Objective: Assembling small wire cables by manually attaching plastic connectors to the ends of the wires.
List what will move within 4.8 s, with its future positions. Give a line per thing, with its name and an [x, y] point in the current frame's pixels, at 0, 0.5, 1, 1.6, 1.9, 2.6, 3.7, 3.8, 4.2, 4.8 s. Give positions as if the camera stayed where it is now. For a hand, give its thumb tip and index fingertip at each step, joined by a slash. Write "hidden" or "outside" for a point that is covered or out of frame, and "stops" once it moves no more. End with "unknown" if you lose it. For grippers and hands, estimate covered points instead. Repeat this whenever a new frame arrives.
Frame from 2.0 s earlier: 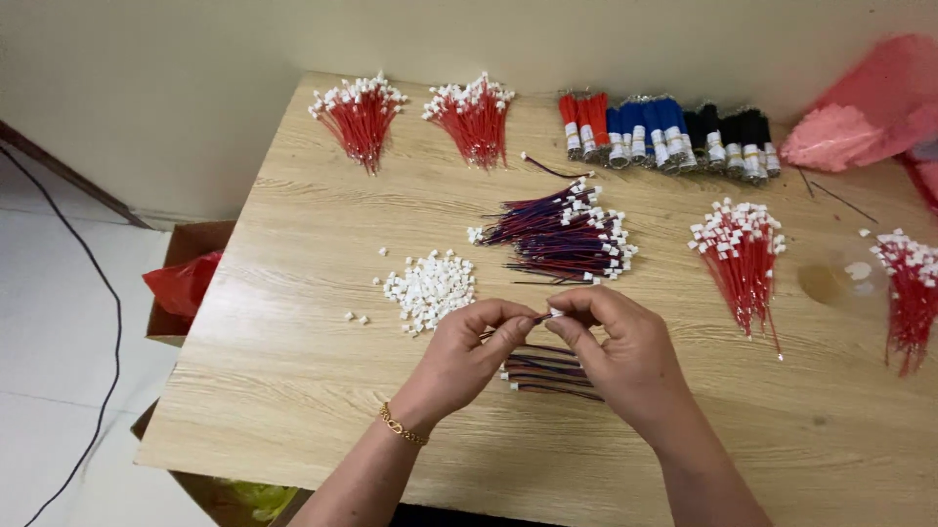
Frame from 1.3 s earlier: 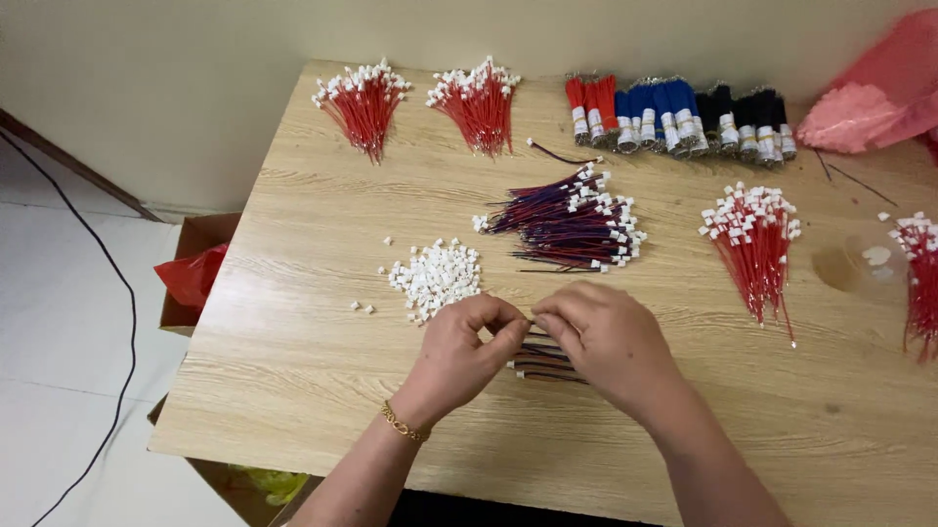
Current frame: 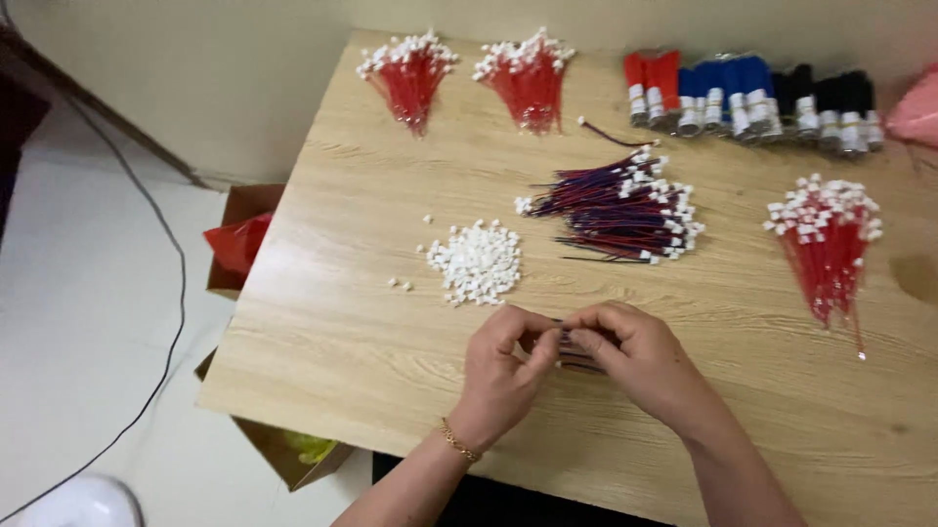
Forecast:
red, blue and black cable with white plug: [577, 326] [596, 318] [602, 310] [603, 319] [601, 318] [595, 318] [597, 317] [593, 315] [607, 320] [613, 319]
small white plastic connector: [407, 285] [397, 282] [528, 292] [553, 303] [555, 304] [552, 310] [561, 316] stops
left hand: [552, 331]/[551, 338] [398, 292]/[393, 276] [529, 305]/[526, 294] [553, 312]/[547, 298] [547, 310]/[546, 299] [546, 318]/[544, 301] [561, 322]/[560, 307] [558, 318]/[557, 305] stops
right hand: [573, 335]/[565, 328] [583, 319]/[578, 318] [583, 309]/[583, 309] [576, 324]/[578, 325] [577, 324]/[579, 325] [572, 326]/[575, 331] [575, 320]/[573, 326] [570, 321]/[567, 328] [576, 323]/[572, 318] [583, 314]/[591, 321]

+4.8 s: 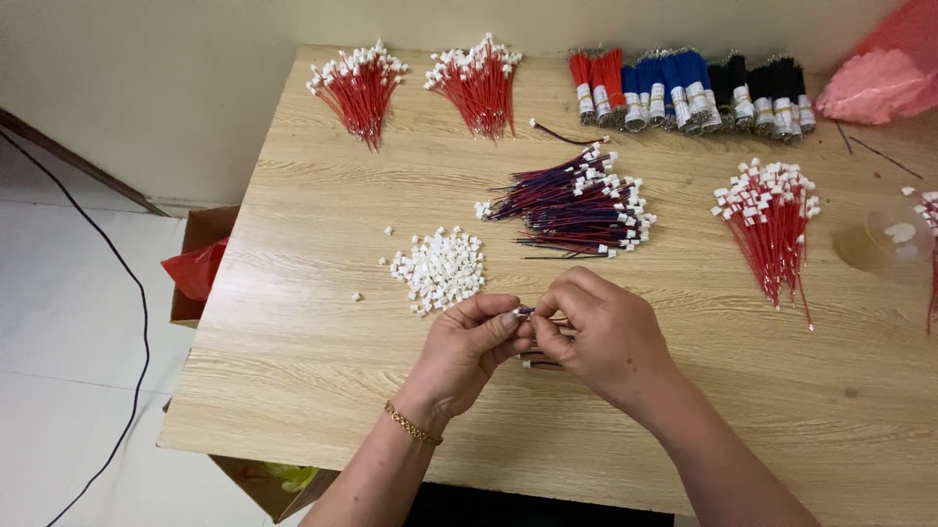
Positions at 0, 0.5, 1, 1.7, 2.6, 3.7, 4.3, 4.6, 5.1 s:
red, blue and black cable with white plug: hidden hidden [563, 247] [565, 304] [549, 325] [559, 322] [542, 322] [545, 313] [547, 314]
small white plastic connector: [356, 296] [356, 296] [356, 296] [356, 296] [356, 296] [356, 296] [356, 296] [370, 293] [392, 288]
left hand: [513, 319]/[514, 304] [523, 326]/[524, 314] [510, 334]/[515, 320] [583, 314]/[582, 274] [527, 327]/[527, 334] [530, 319]/[529, 318] [515, 324]/[519, 324] [411, 304]/[390, 276] [398, 292]/[396, 288]
right hand: [540, 316]/[548, 322] [559, 325]/[558, 308] [606, 261]/[614, 260] [601, 324]/[597, 288] [543, 326]/[538, 321] [544, 324]/[540, 328] [534, 325]/[526, 318] [532, 314]/[532, 311] [537, 314]/[533, 313]

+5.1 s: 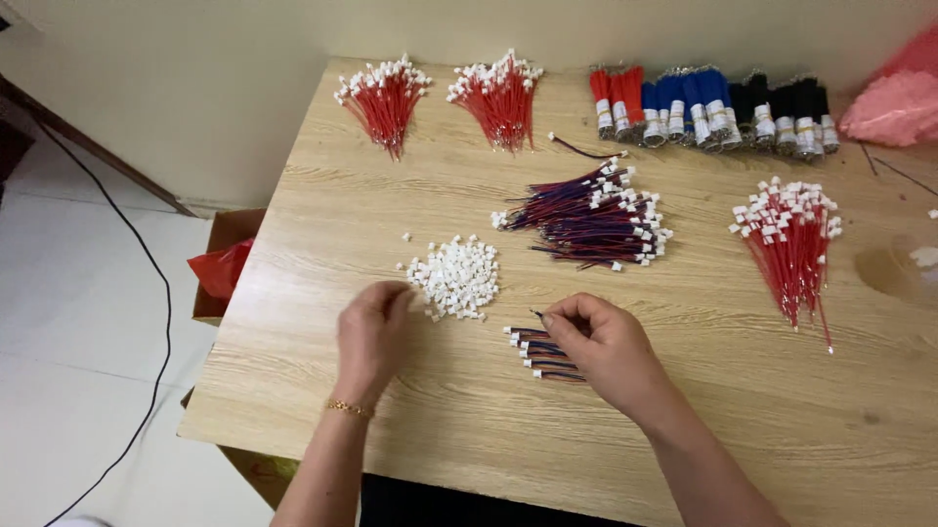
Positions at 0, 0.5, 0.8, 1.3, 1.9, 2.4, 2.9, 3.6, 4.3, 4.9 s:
small white plastic connector: [409, 291] [521, 322] [525, 324] [530, 328] [535, 332] [535, 334] [535, 332] [526, 321] [531, 323] [538, 323]
left hand: [414, 296]/[413, 291] [515, 314]/[526, 313] [520, 324]/[531, 313] [521, 329]/[534, 317] [524, 333]/[535, 319] [530, 334]/[542, 323] [527, 328]/[537, 317] [516, 319]/[523, 312] [523, 323]/[529, 314] [529, 326]/[532, 318]
right hand: [550, 322]/[546, 320] [556, 335]/[551, 337] [557, 337]/[556, 343] [553, 338]/[553, 344] [552, 338]/[555, 343] [542, 335]/[548, 345] [545, 340]/[550, 347] [535, 330]/[528, 327] [548, 330]/[555, 333] [553, 315]/[560, 316]

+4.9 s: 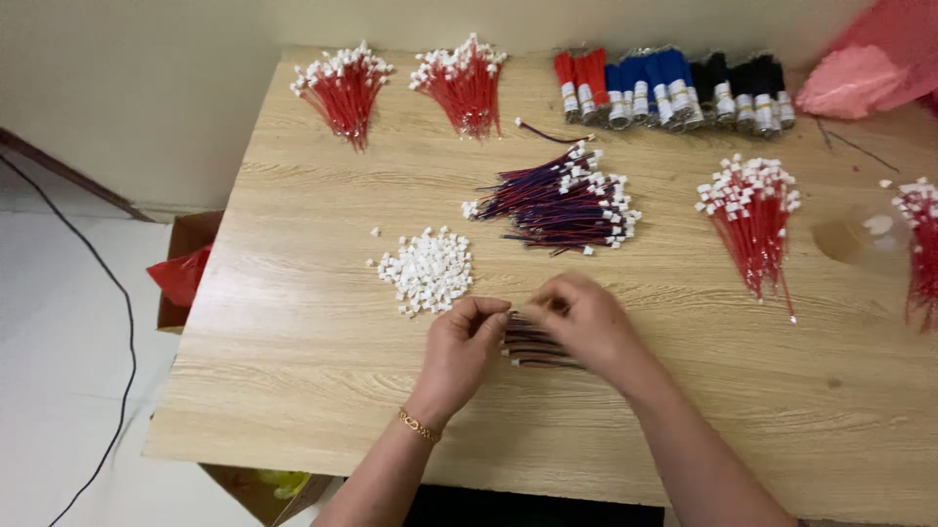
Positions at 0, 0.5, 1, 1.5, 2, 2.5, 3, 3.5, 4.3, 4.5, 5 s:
red, blue and black cable with white plug: hidden [559, 241] [550, 294] [550, 301] [535, 311] [544, 312] [542, 308] [539, 307] [538, 306] [527, 310] [524, 316]
small white plastic connector: [369, 262] [369, 262] [369, 262] [369, 262] [369, 262] [369, 262] [369, 262] [369, 262] [369, 262] [371, 261] [442, 283]
left hand: [503, 315]/[505, 307] [503, 320]/[501, 295] [557, 316]/[548, 263] [487, 310]/[498, 313] [511, 314]/[516, 319] [507, 312]/[509, 310] [500, 306]/[506, 309] [500, 302]/[506, 305] [370, 268]/[359, 247] [371, 265]/[368, 261] [442, 298]/[441, 276]
right hand: [526, 303]/[534, 303] [579, 251]/[591, 254] [584, 306]/[578, 264] [604, 302]/[606, 262] [526, 311]/[519, 307] [536, 311]/[528, 315] [531, 306]/[524, 312] [528, 308]/[522, 309] [526, 309]/[526, 314] [515, 311]/[513, 310] [516, 316]/[515, 318]

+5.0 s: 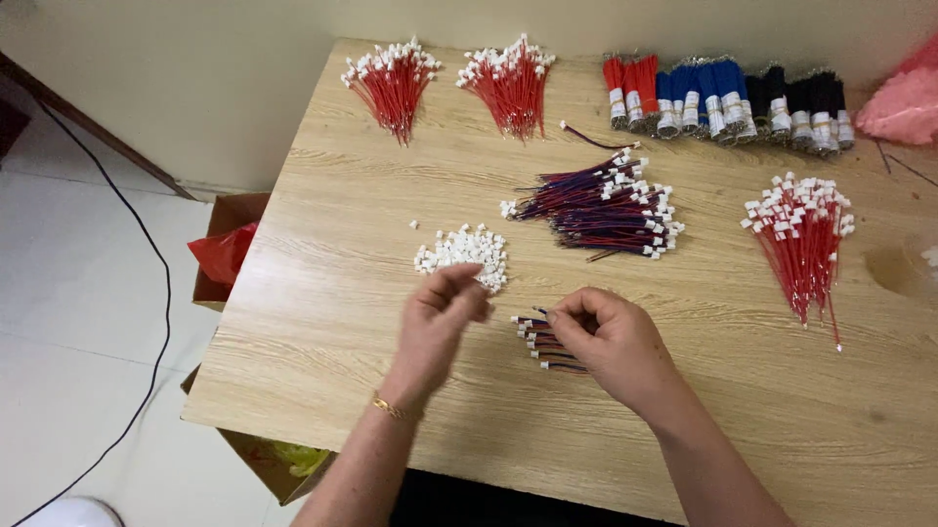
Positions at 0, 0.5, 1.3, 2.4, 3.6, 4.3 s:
small white plastic connector: [481, 278] [533, 310] [543, 316] [549, 320] [540, 314] [545, 312]
left hand: [480, 293]/[480, 271] [522, 311]/[532, 300] [529, 314]/[540, 304] stops
right hand: [554, 317]/[553, 319] [557, 325]/[561, 330] [566, 324]/[571, 331] [564, 320]/[564, 324] [562, 309]/[551, 314] [566, 322]/[569, 326]

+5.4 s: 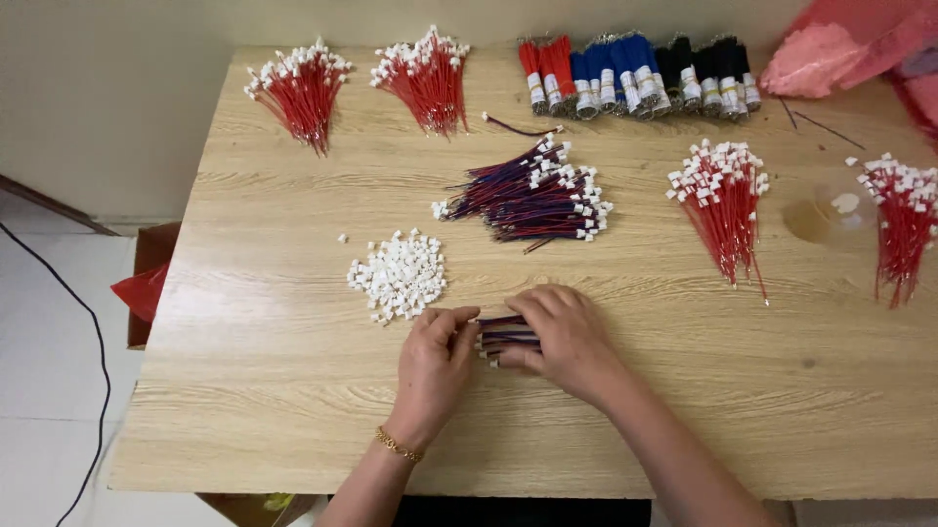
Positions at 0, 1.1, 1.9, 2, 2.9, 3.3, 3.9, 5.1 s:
red, blue and black cable with white plug: hidden hidden [543, 206] [541, 207] [495, 311] [486, 323] [523, 325] [516, 334]
bunch of cables with white plugs at both ends: [520, 340] [715, 331] [720, 347] stops
left hand: [473, 327]/[476, 313] [429, 363]/[435, 344] [463, 339]/[471, 320] [464, 335]/[474, 317] [512, 312]/[524, 307] [508, 318]/[520, 317] [470, 330]/[477, 336] [478, 327]/[480, 329]
right hand: [502, 357]/[508, 308] [714, 342]/[725, 325] [572, 210]/[576, 193] [572, 210]/[574, 202] [543, 303]/[537, 297] [535, 312]/[527, 288] [554, 316]/[542, 295] [507, 336]/[508, 342]

